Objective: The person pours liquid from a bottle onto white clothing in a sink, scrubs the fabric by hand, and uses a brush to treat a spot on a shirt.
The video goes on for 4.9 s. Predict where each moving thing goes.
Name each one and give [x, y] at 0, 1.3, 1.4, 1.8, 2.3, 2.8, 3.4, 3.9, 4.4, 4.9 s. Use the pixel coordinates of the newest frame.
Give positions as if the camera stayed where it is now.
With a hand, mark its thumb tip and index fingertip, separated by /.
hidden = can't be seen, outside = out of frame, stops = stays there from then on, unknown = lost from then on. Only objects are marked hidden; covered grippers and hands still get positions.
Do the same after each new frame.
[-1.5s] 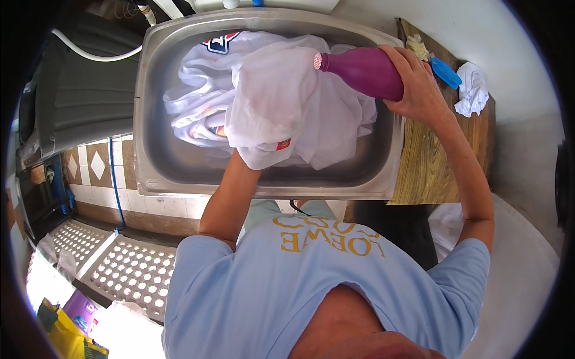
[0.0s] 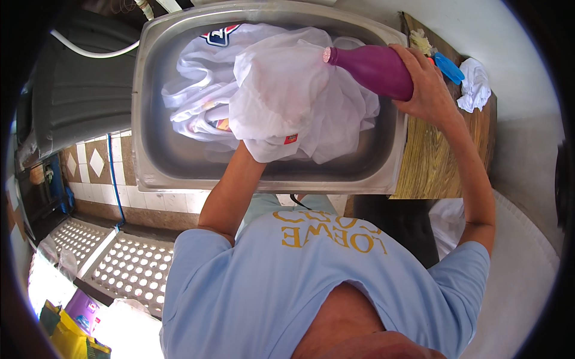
purple plastic bottle: [377, 70] [489, 85] [493, 79] [490, 61] [489, 70] stops
white Dickies logo T-shirt: [473, 85] [473, 85] [473, 85] [473, 85] [469, 82] [493, 169] [404, 268] [302, 282] [310, 307] [349, 306]
white jersey with navy and red patch: [274, 97] [269, 90] [265, 90] [243, 96] [288, 104] stops
left hand: [301, 101]/[305, 72] [232, 68]/[246, 42] [194, 91]/[207, 72] [130, 141]/[137, 130] [222, 58]/[231, 46] [418, 135]/[432, 124] [459, 241]/[452, 245] [331, 315]/[344, 309] [347, 302]/[342, 294] [403, 316]/[404, 308]
right hand: [400, 93]/[394, 45] [463, 89]/[487, 72] [469, 70]/[493, 66] [464, 44]/[497, 57] [471, 81]/[485, 81] [516, 186]/[515, 181] [397, 295]/[397, 290] [324, 292]/[335, 288] [326, 331]/[345, 330] [333, 342]/[345, 342]

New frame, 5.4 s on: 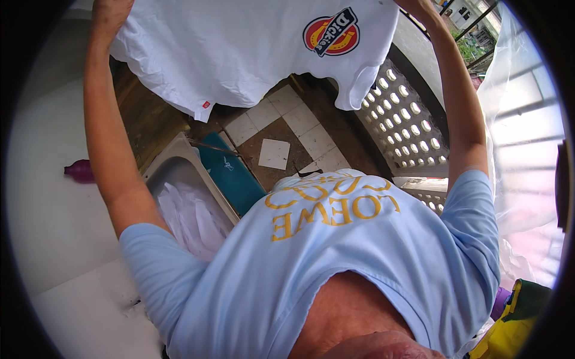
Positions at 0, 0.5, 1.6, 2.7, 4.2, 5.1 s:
white Dickies logo T-shirt: [256, 45] [288, 73] [228, 46] [301, 55] [271, 55] [252, 52]
left hand: outside [201, 48]/[185, 59] outside/[132, 7] [231, 27]/[230, 30] [181, 19]/[182, 22] [178, 4]/[182, 7]
right hand: outside [356, 31]/[357, 30] [340, 38]/[342, 32] outside outside outside

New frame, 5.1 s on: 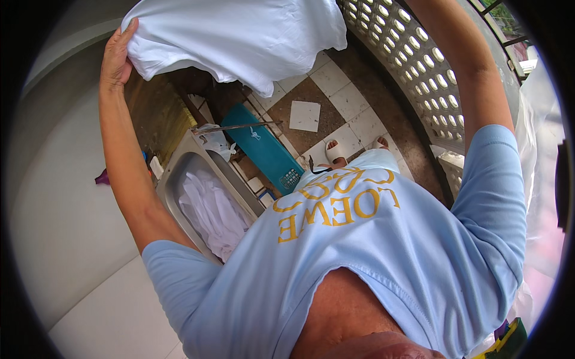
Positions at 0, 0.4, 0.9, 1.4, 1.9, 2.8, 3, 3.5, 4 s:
white Dickies logo T-shirt: [238, 36] [220, 42] [206, 50] [200, 62] [194, 72] [335, 0] outside outside outside
left hand: [134, 21]/[143, 17] [104, 5]/[116, 2] unknown
right hand: outside outside outside [310, 58]/[311, 66] [349, 39]/[334, 38] unknown

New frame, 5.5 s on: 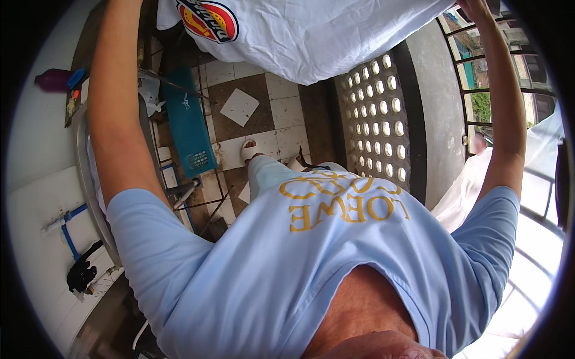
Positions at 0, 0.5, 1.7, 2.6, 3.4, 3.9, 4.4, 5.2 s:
white Dickies logo T-shirt: [305, 31] [288, 4] [226, 8] [213, 20] [207, 42] [201, 36] [193, 44] [169, 16]

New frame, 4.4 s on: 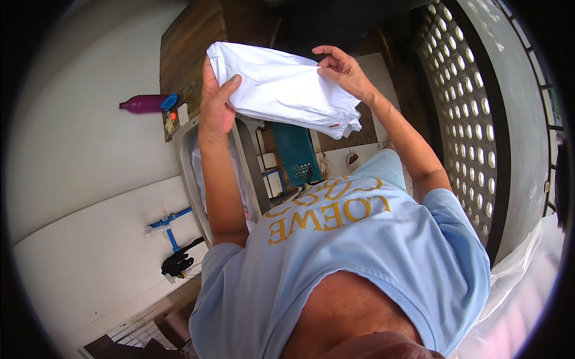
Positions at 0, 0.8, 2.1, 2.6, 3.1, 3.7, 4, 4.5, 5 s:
white Dickies logo T-shirt: [286, 90] [251, 69] [230, 76] hidden hidden [185, 169] [191, 166] [197, 169] [229, 152]
left hand: [240, 78]/[218, 48] [183, 59]/[169, 45] [152, 35]/[148, 18] unknown
right hand: [318, 72]/[312, 53] [288, 11]/[281, 23] [332, 59]/[327, 48] [186, 99]/[184, 102] [200, 128]/[188, 126] [169, 155]/[166, 159] [160, 155]/[161, 161] [172, 162]/[172, 163] [217, 151]/[213, 148]

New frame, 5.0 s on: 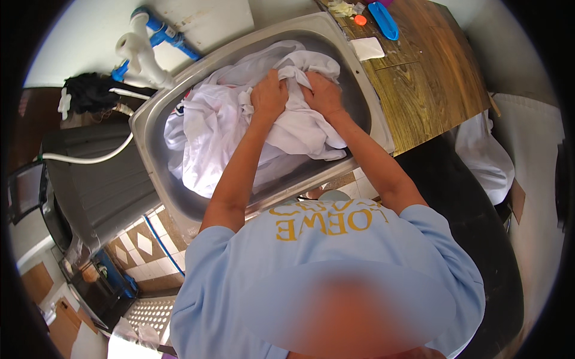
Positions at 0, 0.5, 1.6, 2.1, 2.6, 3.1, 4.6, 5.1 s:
purple plastic bottle: outside outside outside outside outside [278, 54] [267, 85] [259, 83]
white Dickies logo T-shirt: [304, 108] [301, 111] [297, 102] [296, 111] [282, 128] [271, 136] [266, 135] [266, 133]
left hand: [284, 80]/[276, 79] [287, 82]/[279, 77] [299, 94]/[297, 83] [285, 105]/[278, 94] [278, 128]/[262, 112] [248, 144]/[229, 132] [227, 148]/[222, 128] [227, 143]/[224, 124]
right hand: [303, 85]/[306, 77] [301, 89]/[303, 80] [390, 2]/outside outside outside [300, 63]/[266, 22] [301, 79]/[253, 53] [295, 70]/[246, 51]

